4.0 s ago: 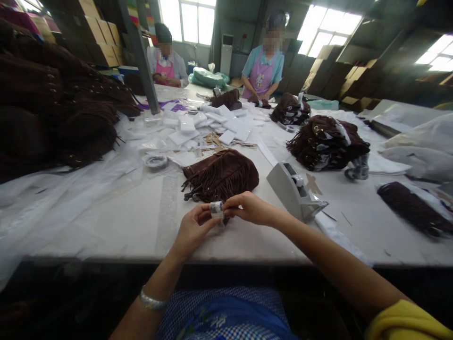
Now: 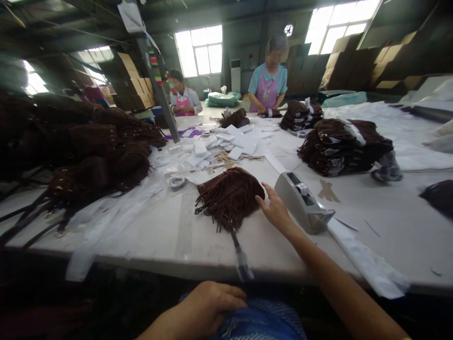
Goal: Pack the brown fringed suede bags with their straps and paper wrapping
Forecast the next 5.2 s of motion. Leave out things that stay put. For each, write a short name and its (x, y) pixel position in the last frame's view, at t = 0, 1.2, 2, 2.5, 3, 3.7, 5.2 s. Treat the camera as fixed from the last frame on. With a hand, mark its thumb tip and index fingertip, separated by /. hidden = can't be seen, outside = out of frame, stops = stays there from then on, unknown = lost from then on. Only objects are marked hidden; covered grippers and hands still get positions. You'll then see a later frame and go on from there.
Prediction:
brown fringed suede bag: (231, 196) (221, 198) (224, 196) (225, 199) stops
left hand: (233, 313)/(261, 309) (188, 205)/(189, 203) (207, 211)/(204, 209) (210, 206)/(208, 199) (217, 224)/(205, 211) (227, 235)/(233, 217) (221, 234)/(226, 219)
right hand: (258, 196)/(261, 183) (249, 229)/(251, 211) (244, 203)/(252, 189) (246, 209)/(248, 199) (243, 219)/(250, 204) (241, 225)/(251, 209) (232, 220)/(236, 211)

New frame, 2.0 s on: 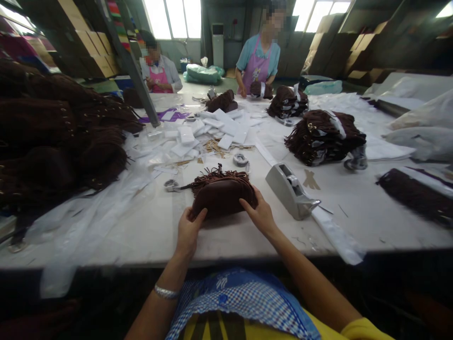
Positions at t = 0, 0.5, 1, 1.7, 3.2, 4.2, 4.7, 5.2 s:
brown fringed suede bag: (222, 194) (223, 196) (224, 199) (221, 196) (225, 196) (223, 201) (227, 201) (223, 207)
left hand: (205, 209)/(200, 206) (209, 205)/(204, 196) (216, 221)/(201, 207) (225, 229)/(230, 212) (220, 229)/(224, 214) (208, 214)/(199, 208) (214, 211)/(209, 207) (207, 223)/(202, 218)
right hand: (242, 199)/(249, 184) (245, 204)/(245, 193) (241, 214)/(246, 198) (239, 219)/(246, 202) (231, 216)/(233, 205) (229, 223)/(232, 223) (230, 222)/(232, 222) (239, 218)/(240, 222)

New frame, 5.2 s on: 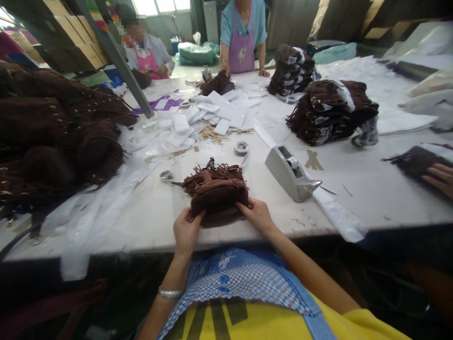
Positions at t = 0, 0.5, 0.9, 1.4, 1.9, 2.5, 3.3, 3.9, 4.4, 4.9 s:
left hand: (205, 210)/(200, 205) (201, 209)/(195, 194) (199, 211)/(194, 210) (198, 216)/(190, 203) (199, 220)/(195, 211) (221, 231)/(224, 214) (187, 211)/(189, 206) (196, 208)/(191, 223) (178, 216)/(176, 215) (186, 221)/(185, 215)
right hand: (236, 203)/(238, 207) (245, 196)/(241, 187) (245, 201)/(246, 197) (242, 201)/(243, 193) (240, 200)/(240, 194) (232, 224)/(222, 212) (219, 234)/(213, 217) (217, 216)/(208, 210) (217, 216)/(207, 213) (219, 221)/(211, 216)

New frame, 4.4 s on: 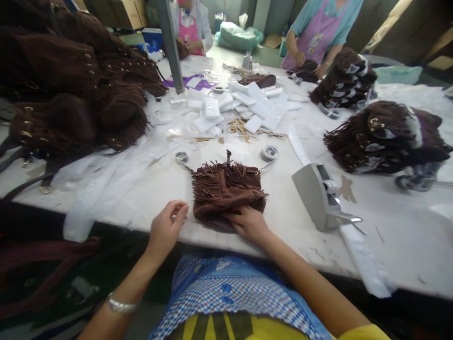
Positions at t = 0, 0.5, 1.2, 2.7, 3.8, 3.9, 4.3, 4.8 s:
left hand: (194, 209)/(191, 207) (201, 217)/(200, 210) (224, 233)/(230, 222) (215, 236)/(229, 225) (225, 225)/(228, 206) (227, 224)/(227, 205) stops
right hand: (232, 220)/(222, 213) (234, 226)/(226, 218) (262, 210)/(260, 193) (266, 227)/(256, 221) (222, 232)/(215, 212) (219, 219)/(217, 201) (253, 193)/(249, 183) (248, 186)/(246, 174)

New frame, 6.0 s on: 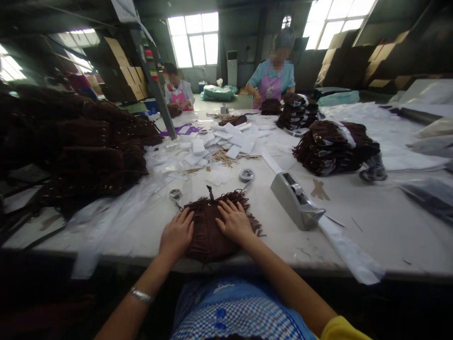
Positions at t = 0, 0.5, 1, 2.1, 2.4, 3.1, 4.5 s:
left hand: (192, 224)/(195, 214) (211, 202)/(202, 191) (175, 204)/(169, 201) (225, 233)/(223, 218) stops
right hand: (216, 219)/(217, 207) (217, 217)/(217, 205) (217, 216)/(218, 205) (244, 204)/(247, 196) (228, 200)/(222, 194) (227, 199)/(222, 193) (256, 204)/(255, 205)

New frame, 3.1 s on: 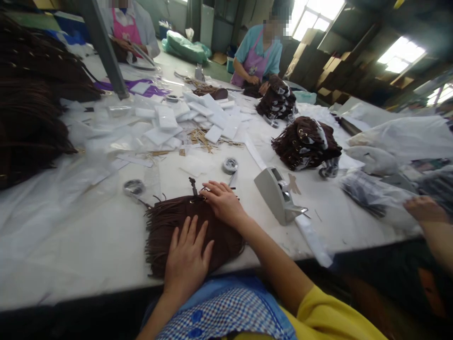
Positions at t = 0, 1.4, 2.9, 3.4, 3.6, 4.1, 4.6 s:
brown fringed suede bag: (195, 234) (199, 231) (209, 223) (214, 220) (213, 222) (210, 224) (211, 226)
left hand: (210, 241)/(207, 221) (211, 241)/(208, 222) (177, 204)/(188, 191) (201, 205)/(200, 203) (204, 223)/(205, 216) (206, 205)/(206, 210) (209, 208)/(209, 208)
right hand: (214, 197)/(206, 190) (244, 202)/(242, 201) (196, 241)/(188, 242) (208, 204)/(198, 214) (208, 203)/(203, 213) (202, 211)/(195, 207) (201, 163)/(201, 157)

